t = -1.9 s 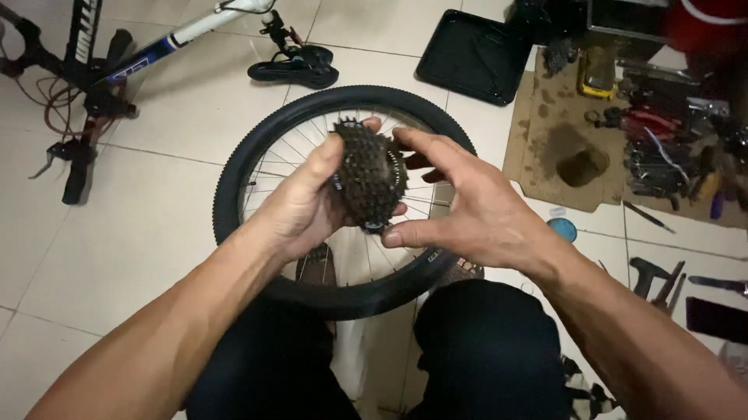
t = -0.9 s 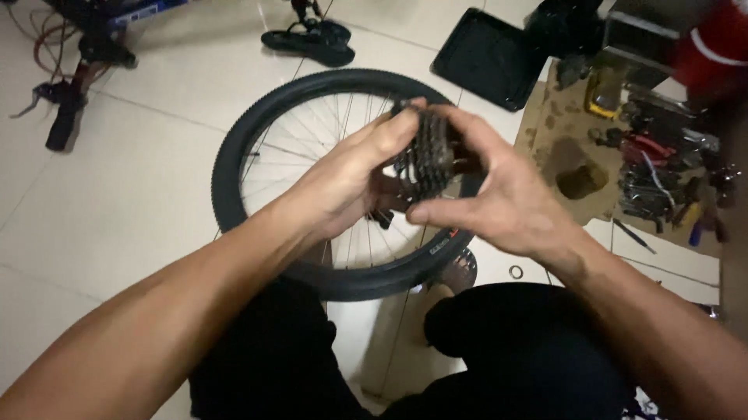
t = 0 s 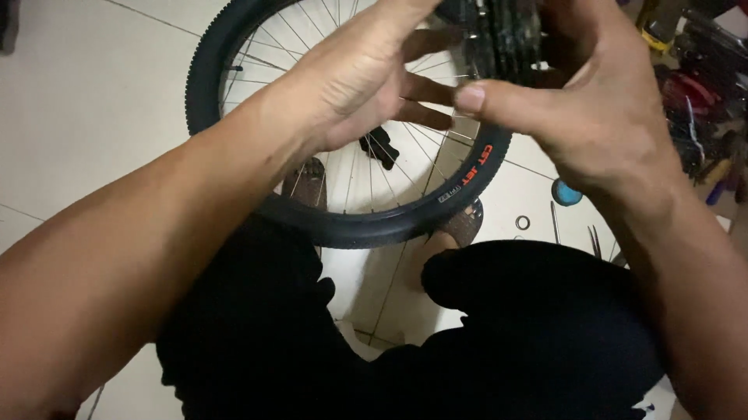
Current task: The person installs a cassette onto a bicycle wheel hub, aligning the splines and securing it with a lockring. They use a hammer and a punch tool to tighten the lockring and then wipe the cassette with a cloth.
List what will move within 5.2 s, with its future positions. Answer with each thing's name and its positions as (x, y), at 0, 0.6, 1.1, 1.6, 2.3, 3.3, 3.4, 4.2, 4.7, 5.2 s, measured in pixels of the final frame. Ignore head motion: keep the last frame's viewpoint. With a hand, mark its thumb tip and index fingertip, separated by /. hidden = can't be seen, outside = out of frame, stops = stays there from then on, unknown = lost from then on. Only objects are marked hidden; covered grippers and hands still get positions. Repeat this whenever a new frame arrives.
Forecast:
bicycle cassette: (500, 44) (434, 48) (401, 36) (385, 33) (348, 42) (346, 51) (345, 51) (399, 76) (442, 96) (426, 86)
bicycle wheel with black tire: (351, 99) (351, 99) (351, 99) (351, 99) (351, 99) (351, 99) (351, 99) (355, 117) (358, 101) (353, 97)
left hand: outside/(494, 34) (305, 40)/(306, 35) (311, 108)/(308, 100) (307, 76)/(306, 69) (350, 65)/(335, 25) (344, 58)/(331, 44) (345, 67)/(320, 46) (362, 247)/(399, 204) (346, 256)/(381, 204) (354, 251)/(381, 196)
right hand: (463, 95)/outside (418, 90)/(451, 17) (379, 63)/(421, 15) (371, 60)/(399, 13) (340, 80)/(358, 19) (346, 89)/(354, 32) (341, 86)/(353, 31) (386, 116)/(413, 51) (421, 131)/(458, 73) (402, 116)/(446, 64)

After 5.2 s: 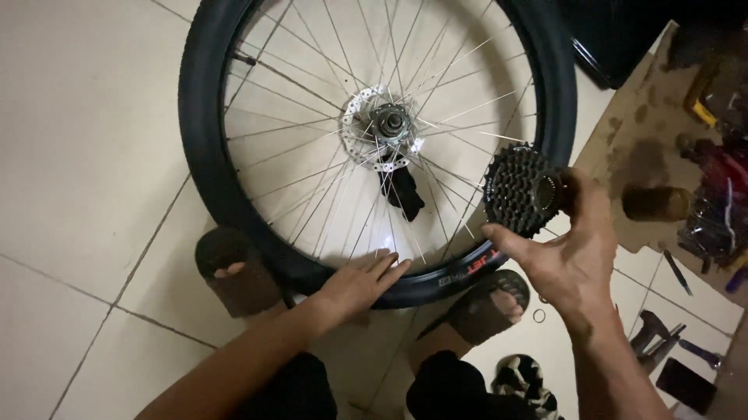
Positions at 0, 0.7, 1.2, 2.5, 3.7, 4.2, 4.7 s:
bicycle cassette: (525, 191) (441, 145) (412, 154) (394, 188) (388, 186) (389, 179) (390, 168)
left hand: (366, 322)/(407, 262) (396, 142)/(396, 133) (382, 141)/(386, 138) (358, 184)/(364, 180) (356, 178)/(354, 178) (352, 173)/(352, 172) (352, 162)/(351, 161)
right hand: (487, 227)/(554, 166) (416, 184)/(465, 114) (393, 189)/(433, 125) (405, 230)/(430, 168) (423, 194)/(423, 183) (422, 183)/(422, 170) (423, 171)/(422, 158)

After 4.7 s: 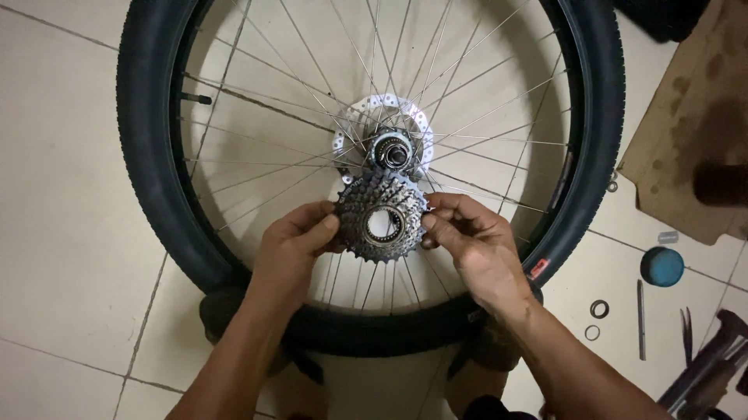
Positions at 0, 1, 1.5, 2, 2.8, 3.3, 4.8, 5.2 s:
bicycle cassette: (382, 217) (397, 167) (393, 162) (391, 161) (396, 157) (397, 154) stops
left hand: (335, 216)/(336, 209) (353, 165)/(355, 159) (357, 160)/(354, 156) (358, 160)/(352, 153) (356, 157)/(354, 151) (354, 157)/(352, 152) (353, 167)/(343, 146) (363, 169)/(343, 143)
right hand: (423, 220)/(421, 201) (437, 169)/(437, 153) (438, 163)/(436, 149) (437, 163)/(434, 149) (433, 157)/(433, 142) (429, 155)/(427, 141) (431, 153)/(432, 133) (398, 196)/(430, 137)

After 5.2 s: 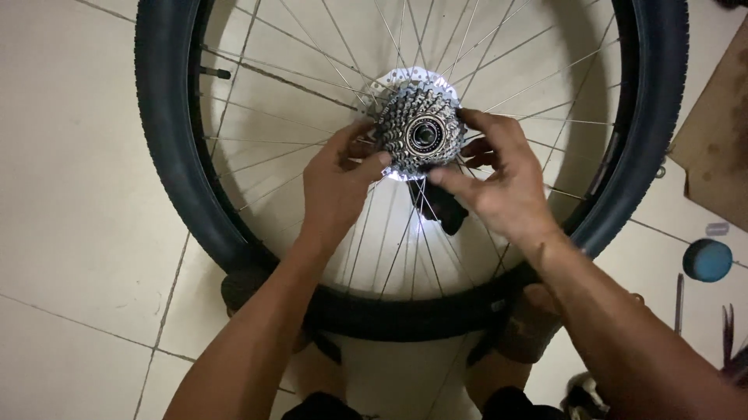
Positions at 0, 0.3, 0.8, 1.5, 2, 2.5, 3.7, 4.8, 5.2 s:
thin metal spacer ring: hidden hidden hidden hidden hidden hidden (644, 331) (640, 331) (670, 334)
left hand: (389, 149)/(368, 120) (391, 151)/(369, 118) (385, 169)/(356, 139) (382, 192)/(351, 161) (383, 193)/(352, 162) (379, 210)/(352, 171) (346, 206)/(332, 175) (359, 210)/(345, 178) (355, 200)/(341, 174)
right hand: (426, 178)/(464, 114) (425, 164)/(454, 110) (410, 172)/(447, 121) (420, 176)/(446, 112) (425, 176)/(454, 108) (688, 236)/(689, 233) (648, 334)/(653, 331) (640, 331)/(646, 332) (656, 331)/(666, 332)

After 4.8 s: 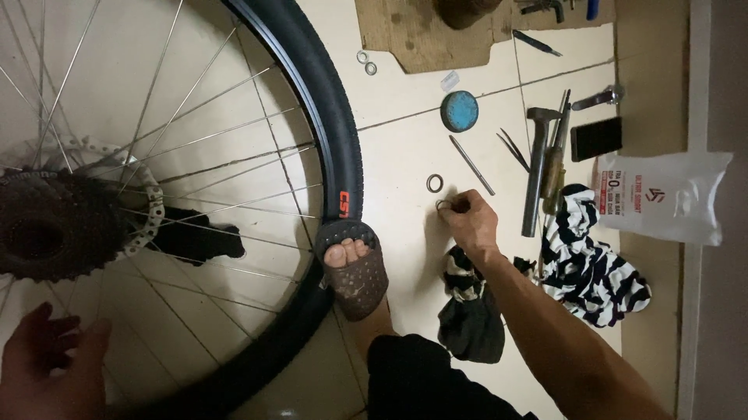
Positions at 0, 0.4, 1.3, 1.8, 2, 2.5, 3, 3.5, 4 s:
thin metal spacer ring: (443, 207) (449, 201) (260, 291) (240, 297) (240, 298) (239, 301) (242, 306) (229, 307) (209, 300)
left hand: (101, 321)/(47, 308) (73, 323)/(24, 316) (244, 310)/(255, 293) (228, 312)/(238, 298) (228, 312)/(239, 299) (230, 314)/(248, 300) (215, 308)/(224, 290) (214, 318)/(218, 297) (190, 307)/(200, 297)
right hand: (441, 207)/(448, 203) (440, 206)/(446, 203) (264, 301)/(259, 272) (251, 302)/(238, 280) (248, 302)/(238, 276) (246, 294)/(239, 282) (247, 302)/(250, 295) (238, 311)/(238, 308) (223, 298)/(225, 287)

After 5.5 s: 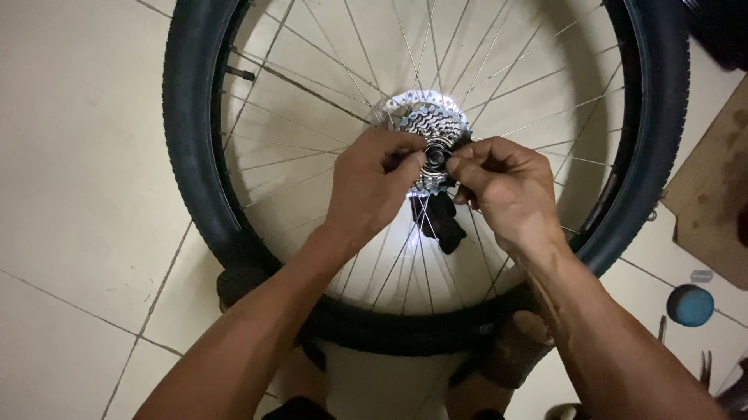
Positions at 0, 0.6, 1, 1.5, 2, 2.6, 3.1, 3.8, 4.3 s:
left hand: (417, 150)/(422, 140) (417, 158)/(417, 146) (415, 158)/(413, 147) (413, 161)/(412, 151) (412, 159)/(413, 148) (421, 165)/(418, 143) (435, 172)/(433, 146) (426, 166)/(430, 154) (416, 172)/(408, 143)
right hand: (450, 163)/(452, 160) (443, 159)/(448, 155) (443, 161)/(448, 153) (438, 154)/(443, 148) (447, 158)/(448, 145) (477, 172)/(477, 160) (505, 202)/(503, 191) (511, 208)/(510, 197) (528, 231)/(529, 223)

